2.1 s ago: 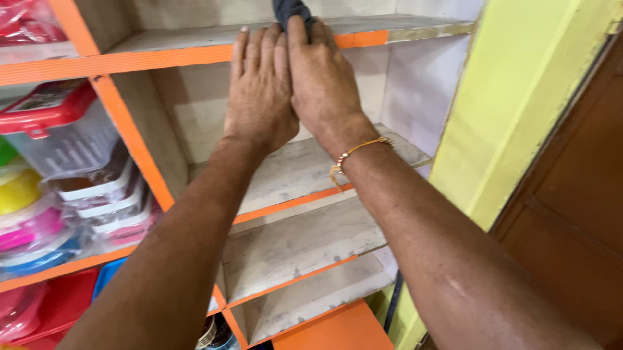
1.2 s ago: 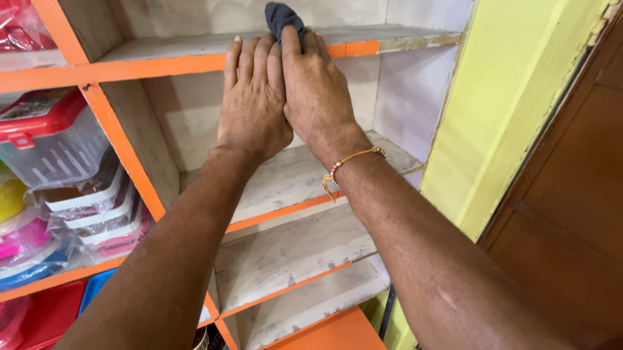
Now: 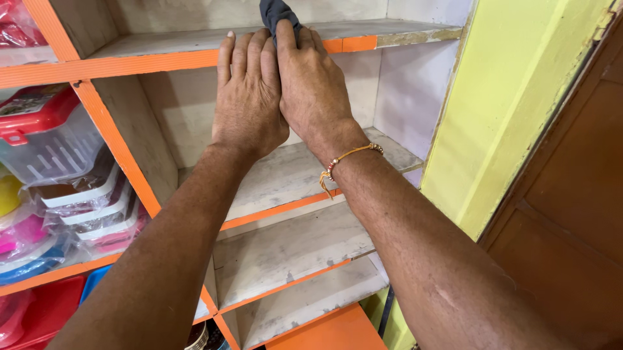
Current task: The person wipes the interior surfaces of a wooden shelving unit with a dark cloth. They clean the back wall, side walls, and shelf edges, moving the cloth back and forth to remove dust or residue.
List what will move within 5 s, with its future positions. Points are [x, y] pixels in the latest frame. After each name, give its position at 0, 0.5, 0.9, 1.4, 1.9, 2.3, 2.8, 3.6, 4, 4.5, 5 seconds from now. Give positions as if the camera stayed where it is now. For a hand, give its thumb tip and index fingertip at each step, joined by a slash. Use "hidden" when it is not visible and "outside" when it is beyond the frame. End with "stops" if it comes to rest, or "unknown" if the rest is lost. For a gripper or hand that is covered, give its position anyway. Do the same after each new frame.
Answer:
dark gray cloth: [278, 14] [281, 17] [282, 18] [266, 91] [300, 163] [323, 182] [325, 249] outside outside outside outside
left hand: [273, 100]/[270, 34] [280, 102]/[272, 34] [286, 104]/[274, 38] [282, 121]/[258, 89] [304, 202]/[286, 153] [324, 201]/[296, 185] [352, 296]/[309, 242] outside outside outside outside
right hand: [295, 75]/[287, 37] [293, 72]/[289, 43] [296, 65]/[291, 33] [279, 118]/[274, 79] [304, 162]/[301, 140] [322, 194]/[336, 168] [349, 281]/[335, 255] outside outside outside outside

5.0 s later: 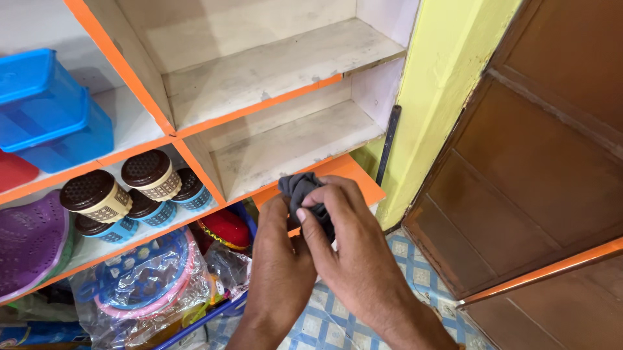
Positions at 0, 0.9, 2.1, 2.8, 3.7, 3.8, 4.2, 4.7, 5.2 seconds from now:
dark gray cloth: [305, 196] [309, 51] outside outside outside outside outside outside outside
left hand: [315, 226]/[302, 195] [293, 53]/[285, 56] outside outside outside outside outside outside outside
right hand: [303, 217]/[312, 201] [329, 15]/[340, 1] outside outside outside outside outside outside outside

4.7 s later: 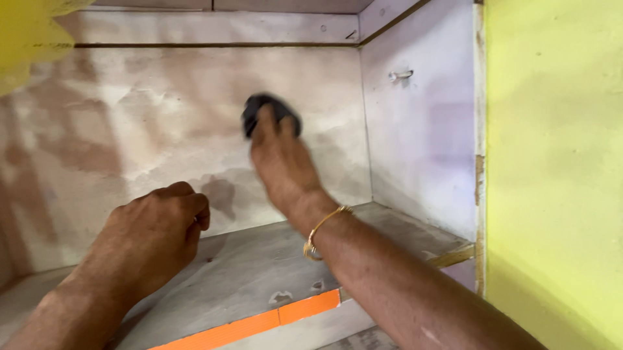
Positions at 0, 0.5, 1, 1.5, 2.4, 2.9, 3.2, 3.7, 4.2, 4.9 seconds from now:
dark gray cloth: [268, 113] [246, 130] [248, 133] [227, 201] [259, 170] [255, 187] [243, 186] [224, 177] [220, 76] [251, 42]
left hand: [190, 223]/[198, 226] [195, 222]/[204, 226] [203, 239]/[209, 240] [205, 236]/[213, 237] [222, 234]/[226, 241] [215, 231]/[224, 227] [217, 214]/[232, 188] [199, 209]/[212, 180] [192, 209]/[211, 174] [196, 213]/[215, 183]
right hand: [279, 162]/[265, 134] [269, 170]/[249, 146] [275, 172]/[252, 147] [244, 211]/[244, 211] [270, 197]/[260, 179] [271, 204]/[257, 189] [246, 203]/[233, 196] [235, 208]/[221, 206] [244, 104]/[239, 93] [253, 84]/[238, 58]

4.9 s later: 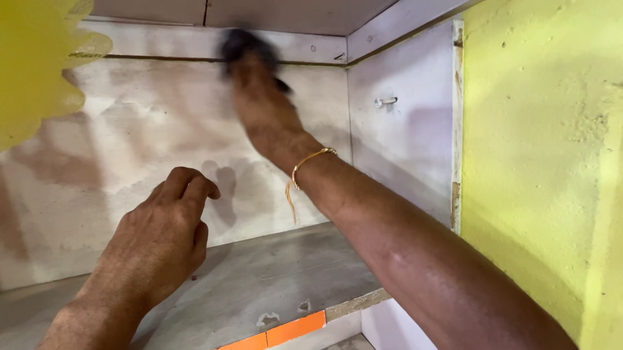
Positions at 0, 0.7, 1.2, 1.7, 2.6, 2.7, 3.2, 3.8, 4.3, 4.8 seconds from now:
dark gray cloth: [247, 53] [302, 42] [343, 106] [321, 102] [120, 153] [135, 178] [145, 171] [145, 112] [174, 164] [148, 134]
left hand: [191, 225]/[211, 194] [188, 228]/[212, 205] [199, 237]/[215, 218] [208, 235]/[226, 223] [159, 214]/[134, 148] [166, 204]/[127, 147] [130, 172]/[116, 152] [140, 168]/[140, 149] [156, 163]/[151, 138] [133, 171]/[130, 125]
right hand: [248, 95]/[234, 68] [303, 93]/[297, 64] [326, 161]/[337, 136] [324, 138]/[313, 121] [174, 175]/[152, 143] [183, 184]/[160, 150] [171, 187]/[166, 161] [194, 167]/[180, 144] [203, 166]/[197, 143] [212, 166]/[206, 164]

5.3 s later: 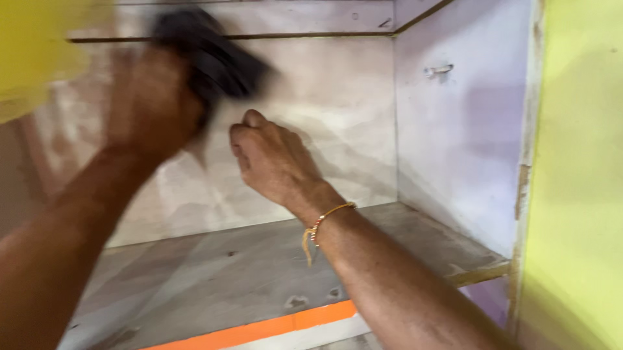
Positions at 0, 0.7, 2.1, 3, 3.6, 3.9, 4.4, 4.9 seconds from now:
dark gray cloth: [206, 60] [130, 105] [140, 197] [85, 182] [105, 157] [115, 144] [133, 121] [172, 139]
left hand: [194, 94]/[179, 67] [191, 100]/[173, 76] [74, 233]/[84, 189] [43, 278]/[34, 202] [37, 280]/[3, 194] [30, 276]/outside [40, 275]/[33, 210] [51, 276]/[36, 219]
right hand: [245, 149]/[241, 152] [247, 153]/[242, 149] [167, 168]/[163, 159] [71, 165]/[89, 152] [60, 134]/[69, 120] [110, 164]/[110, 150] [76, 131]/[89, 109] [180, 139]/[172, 117]

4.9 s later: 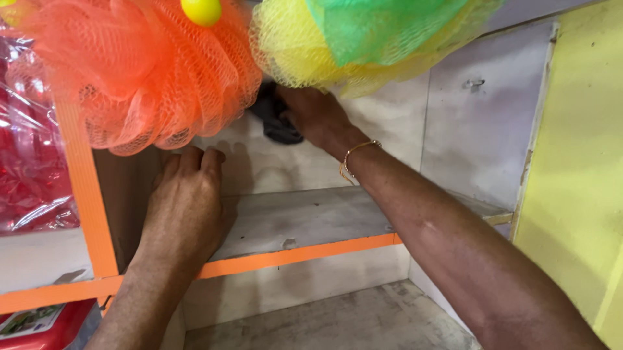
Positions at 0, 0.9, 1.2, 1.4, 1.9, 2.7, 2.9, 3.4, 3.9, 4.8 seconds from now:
dark gray cloth: [275, 117] [287, 160] [297, 116] [307, 145] [348, 158] [365, 124] [356, 85] [372, 83] [388, 81] [429, 103]
left hand: [219, 204]/[216, 162] [280, 166]/[269, 141] [285, 152]/[304, 125] [288, 178]/[323, 164] [323, 147]/[343, 117] [336, 132]/[348, 109] [338, 126]/[346, 103] [371, 143]/[379, 125] [372, 129]/[376, 109] [419, 103]/[435, 79]
right hand: [284, 117]/[277, 100] [296, 169]/[293, 149] [349, 154]/[336, 145] [365, 148]/[357, 148] [374, 139]/[371, 141] [401, 127]/[399, 126] [403, 127]/[401, 126] [405, 125]/[403, 126] [412, 123]/[411, 123] [417, 124]/[416, 123]

